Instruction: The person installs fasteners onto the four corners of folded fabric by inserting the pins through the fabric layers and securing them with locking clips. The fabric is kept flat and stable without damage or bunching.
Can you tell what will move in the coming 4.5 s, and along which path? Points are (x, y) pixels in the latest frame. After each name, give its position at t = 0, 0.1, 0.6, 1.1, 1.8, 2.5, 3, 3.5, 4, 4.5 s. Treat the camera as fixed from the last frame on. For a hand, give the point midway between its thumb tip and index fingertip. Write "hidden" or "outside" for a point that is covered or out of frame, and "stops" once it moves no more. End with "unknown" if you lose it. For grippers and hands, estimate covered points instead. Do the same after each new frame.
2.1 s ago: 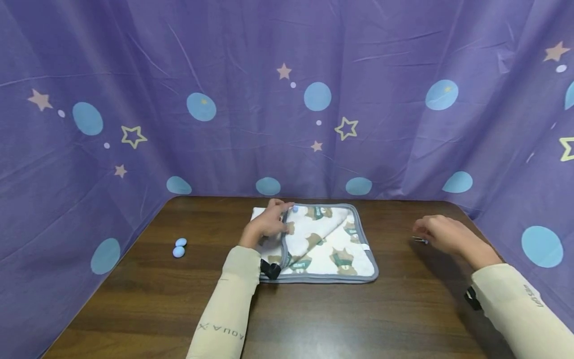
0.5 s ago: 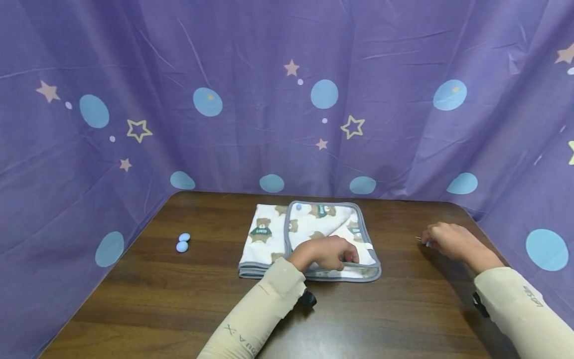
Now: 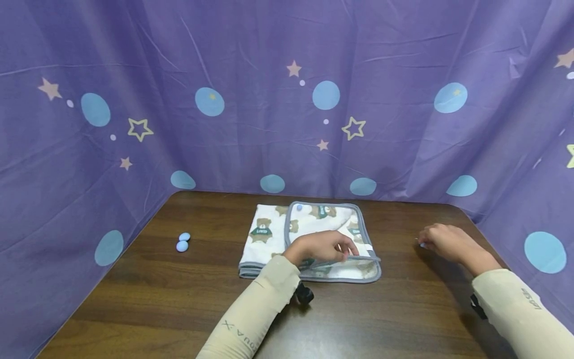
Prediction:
blue-headed fastener pin: (422, 243) (421, 243) (409, 233) (381, 219) (346, 211) (341, 210) (341, 207) (341, 207) (339, 204) (337, 201)
left hand: (344, 258) (344, 253) (333, 226) (326, 217) (322, 208) (322, 205) (322, 205) (322, 206) (324, 207) (323, 211)
right hand: (416, 247) (415, 245) (403, 235) (375, 223) (340, 213) (335, 211) stops

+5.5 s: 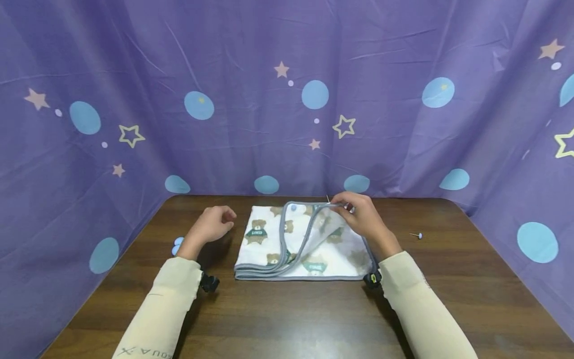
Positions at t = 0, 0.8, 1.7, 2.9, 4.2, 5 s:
round light blue locking clip: (178, 240) hidden (204, 216) (299, 198) (322, 196) (324, 199)
left hand: (226, 221) (178, 234) (199, 219) (296, 198) (317, 194) (319, 198)

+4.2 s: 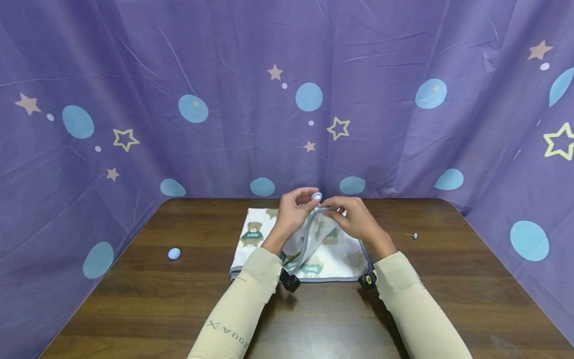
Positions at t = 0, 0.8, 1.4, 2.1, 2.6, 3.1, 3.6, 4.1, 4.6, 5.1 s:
round light blue locking clip: (317, 197) (319, 200) (324, 200) hidden hidden (286, 205) stops
left hand: (312, 195) (314, 199) (317, 202) (290, 199) (279, 212) (278, 214) (310, 230) (334, 272) (335, 275) (332, 253)
right hand: (316, 211) (319, 208) (323, 206) (334, 201) (360, 210) (399, 229) (406, 236) (406, 240) (404, 239) (397, 235)

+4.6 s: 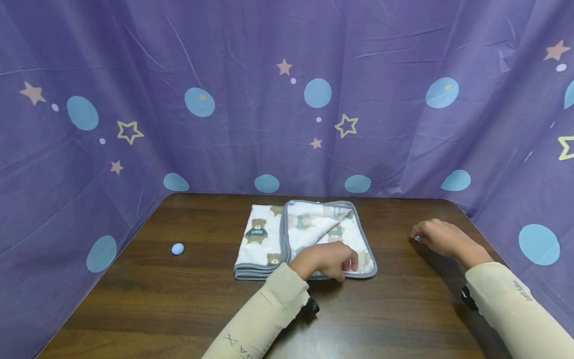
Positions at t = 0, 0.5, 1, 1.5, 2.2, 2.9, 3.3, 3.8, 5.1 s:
folded white bear-print fabric: (306, 241) (304, 239) (297, 242) (297, 241) (296, 240) (297, 240) (296, 241) (296, 240) (291, 240)
blue-headed fastener pin: (417, 237) (412, 235) (394, 220) (358, 206) (337, 209) (333, 205) (332, 204) (333, 201) (329, 199)
left hand: (340, 274) (338, 253) (326, 227) (318, 212) (313, 208) (316, 210) (314, 209) (314, 209) (259, 225)
right hand: (410, 240) (404, 236) (386, 222) (354, 211) (332, 211) (327, 204) (329, 202) (329, 201) (333, 208)

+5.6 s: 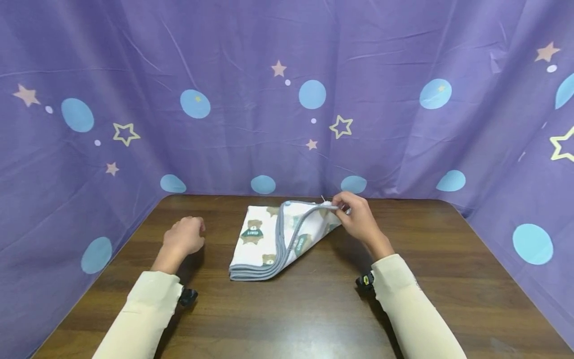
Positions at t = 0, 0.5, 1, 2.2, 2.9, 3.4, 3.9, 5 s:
round light blue locking clip: (177, 246) (182, 243) (187, 240) (212, 216) (266, 199) (302, 198) (316, 196) (318, 200)
left hand: (195, 237) (168, 244) (184, 241) (208, 214) (263, 197) (297, 196) (310, 194) (313, 200)

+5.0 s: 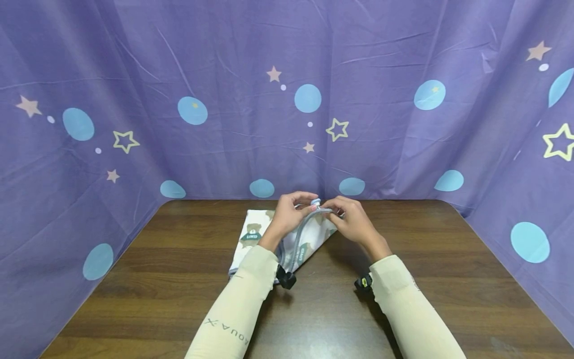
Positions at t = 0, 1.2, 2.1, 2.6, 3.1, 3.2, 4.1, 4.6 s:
folded white bear-print fabric: (288, 242) (290, 243) (295, 244) (299, 244) stops
round light blue locking clip: (316, 202) (320, 209) (340, 233) (350, 253) (356, 259) (356, 260) hidden hidden
left hand: (311, 202) (290, 209) (244, 227) (240, 234) stops
right hand: (318, 212) (319, 216) (342, 240) (357, 261) (362, 268) (360, 260) (288, 218) (274, 216)

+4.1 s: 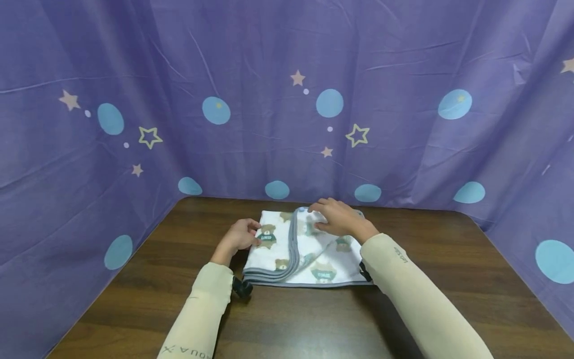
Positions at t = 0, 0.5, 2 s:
right hand: (304, 220) (290, 218) (298, 227)

